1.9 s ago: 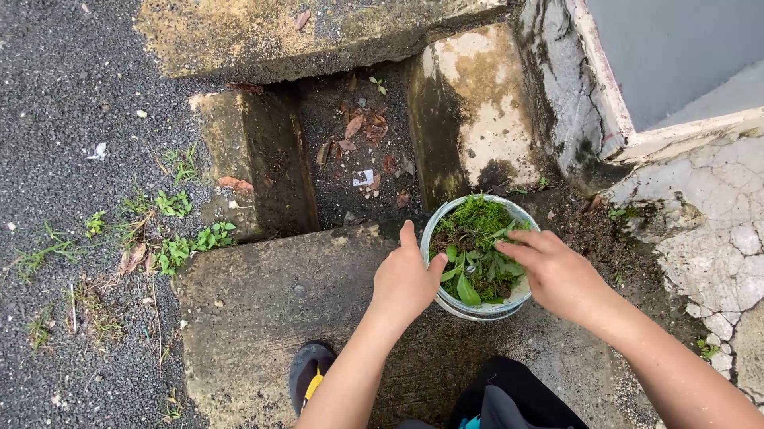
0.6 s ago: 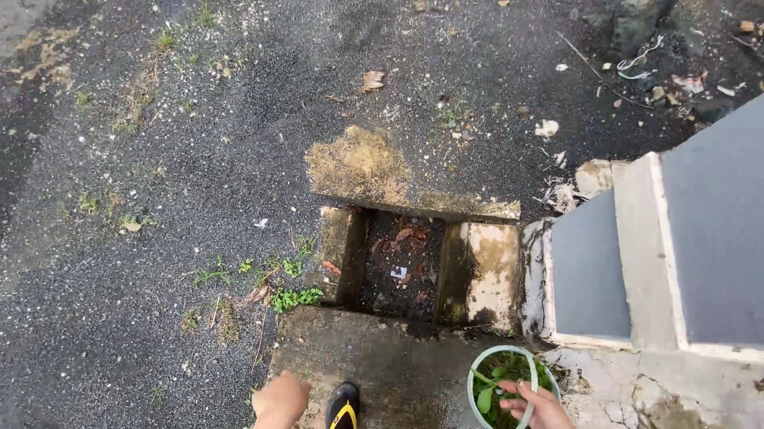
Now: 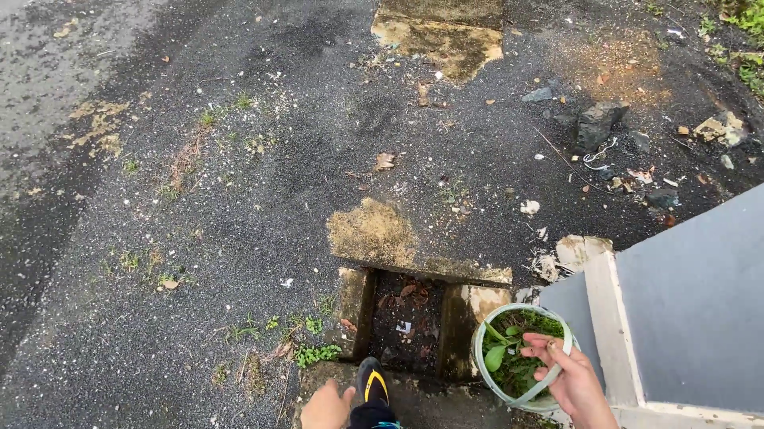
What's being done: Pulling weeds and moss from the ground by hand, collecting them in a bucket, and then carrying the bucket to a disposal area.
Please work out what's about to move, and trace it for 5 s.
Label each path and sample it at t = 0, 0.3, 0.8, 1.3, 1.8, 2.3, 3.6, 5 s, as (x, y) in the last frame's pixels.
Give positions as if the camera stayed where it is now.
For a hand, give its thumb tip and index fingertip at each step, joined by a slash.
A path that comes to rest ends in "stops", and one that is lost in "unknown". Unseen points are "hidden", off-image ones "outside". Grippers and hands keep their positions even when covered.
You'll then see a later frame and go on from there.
blue and white plastic bucket: (525, 356) (464, 275) (432, 136) (424, 13) outside outside outside outside
clump of pulled weeds and moss: (523, 350) (465, 270) (429, 135) (421, 12) outside outside outside outside
broad-leaved weed: (497, 349) (443, 280) (414, 148) (415, 24) outside outside outside outside
left hand: (351, 388)/(332, 391) (344, 291)/(334, 289) (396, 146)/(394, 156) (403, 44)/(395, 48) outside outside outside outside
right hand: (547, 344)/(531, 344) (495, 259)/(481, 261) (441, 101)/(429, 113) outside outside outside outside outside

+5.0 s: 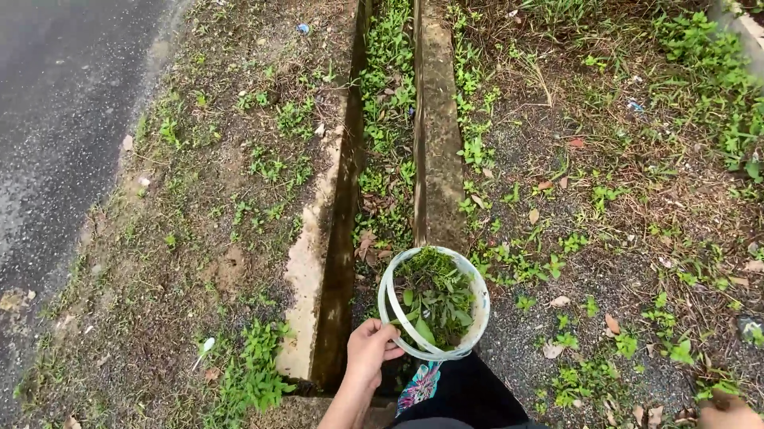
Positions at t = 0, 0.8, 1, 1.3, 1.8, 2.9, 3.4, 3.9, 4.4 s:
blue and white plastic bucket: (433, 303) (456, 38) (457, 1) outside outside outside outside outside outside
clump of pulled weeds and moss: (434, 298) (451, 112) (455, 83) (473, 51) (480, 0) outside outside outside hidden
broad-leaved weed: (418, 322) (448, 51) (451, 14) outside outside outside outside outside hidden
left hand: (396, 333)/(386, 337) (433, 61)/(429, 60) (437, 26)/(437, 27) outside outside outside outside outside outside
right hand: (694, 403)/(712, 393) (476, 70)/(479, 46) (472, 28)/(471, 5) outside outside outside outside outside outside

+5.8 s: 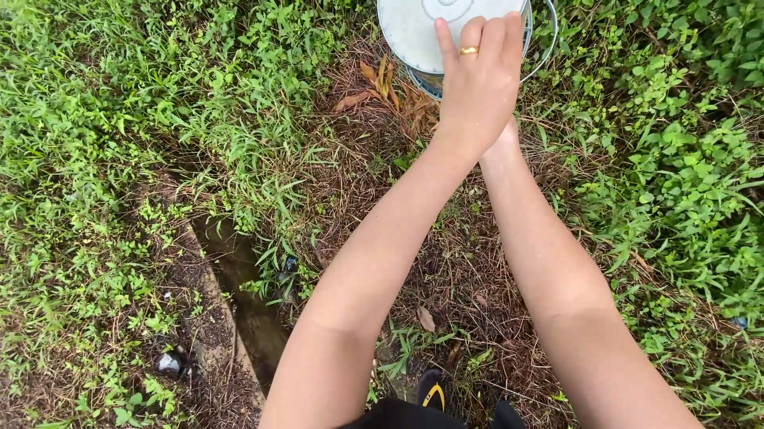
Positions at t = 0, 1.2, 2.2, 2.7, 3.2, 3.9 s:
blue and white plastic bucket: (454, 36) (549, 323) outside (556, 351) (514, 334) (495, 345)
broad-leaved weed: hidden (514, 334) (626, 378) outside hidden hidden
small leafy sprig: hidden hidden hidden (489, 289) (484, 302) (478, 321)
left hand: (493, 51)/(509, 17) (527, 364)/(511, 359) outside (518, 382)/(505, 381) (482, 369)/(470, 365) (469, 369)/(456, 370)
right hand: (495, 148)/(502, 149) (563, 380)/(556, 373) (614, 382)/(622, 366) outside (494, 326)/(483, 298) (490, 330)/(505, 342)

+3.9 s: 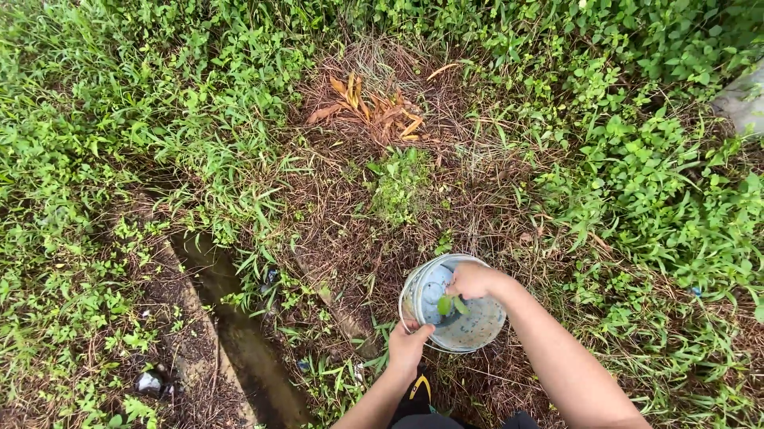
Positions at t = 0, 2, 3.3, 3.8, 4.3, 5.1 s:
blue and white plastic bucket: (454, 304) outside outside outside outside hidden
small leafy sprig: (451, 304) (455, 253) (455, 253) hidden hidden hidden
left hand: (433, 329)/(421, 330) outside outside outside outside unknown
right hand: (446, 288)/(458, 295) outside outside outside outside unknown

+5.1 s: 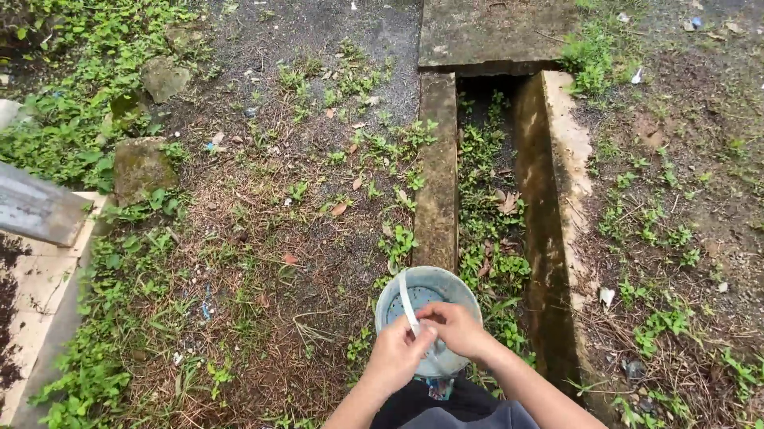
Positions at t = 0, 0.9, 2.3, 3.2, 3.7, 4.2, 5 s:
blue and white plastic bucket: (427, 319) (429, 93) outside outside outside outside outside
left hand: (431, 330)/(433, 322) (455, 80)/(443, 95) outside outside outside outside outside
right hand: (425, 323)/(415, 320) (434, 80)/(427, 88) outside outside outside outside outside

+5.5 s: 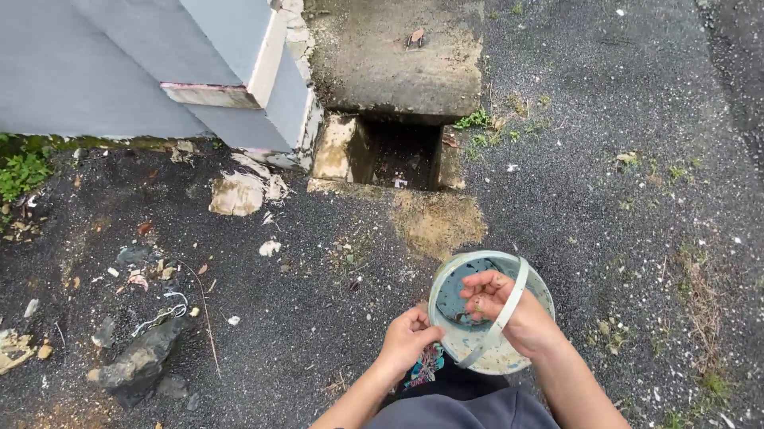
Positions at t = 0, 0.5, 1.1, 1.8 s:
blue and white plastic bucket: (491, 311) (433, 121) outside outside
left hand: (442, 333)/(429, 331) (405, 161)/(397, 163) (387, 13)/(380, 20) outside
right hand: (470, 305)/(467, 284) (438, 112)/(425, 92) outside outside

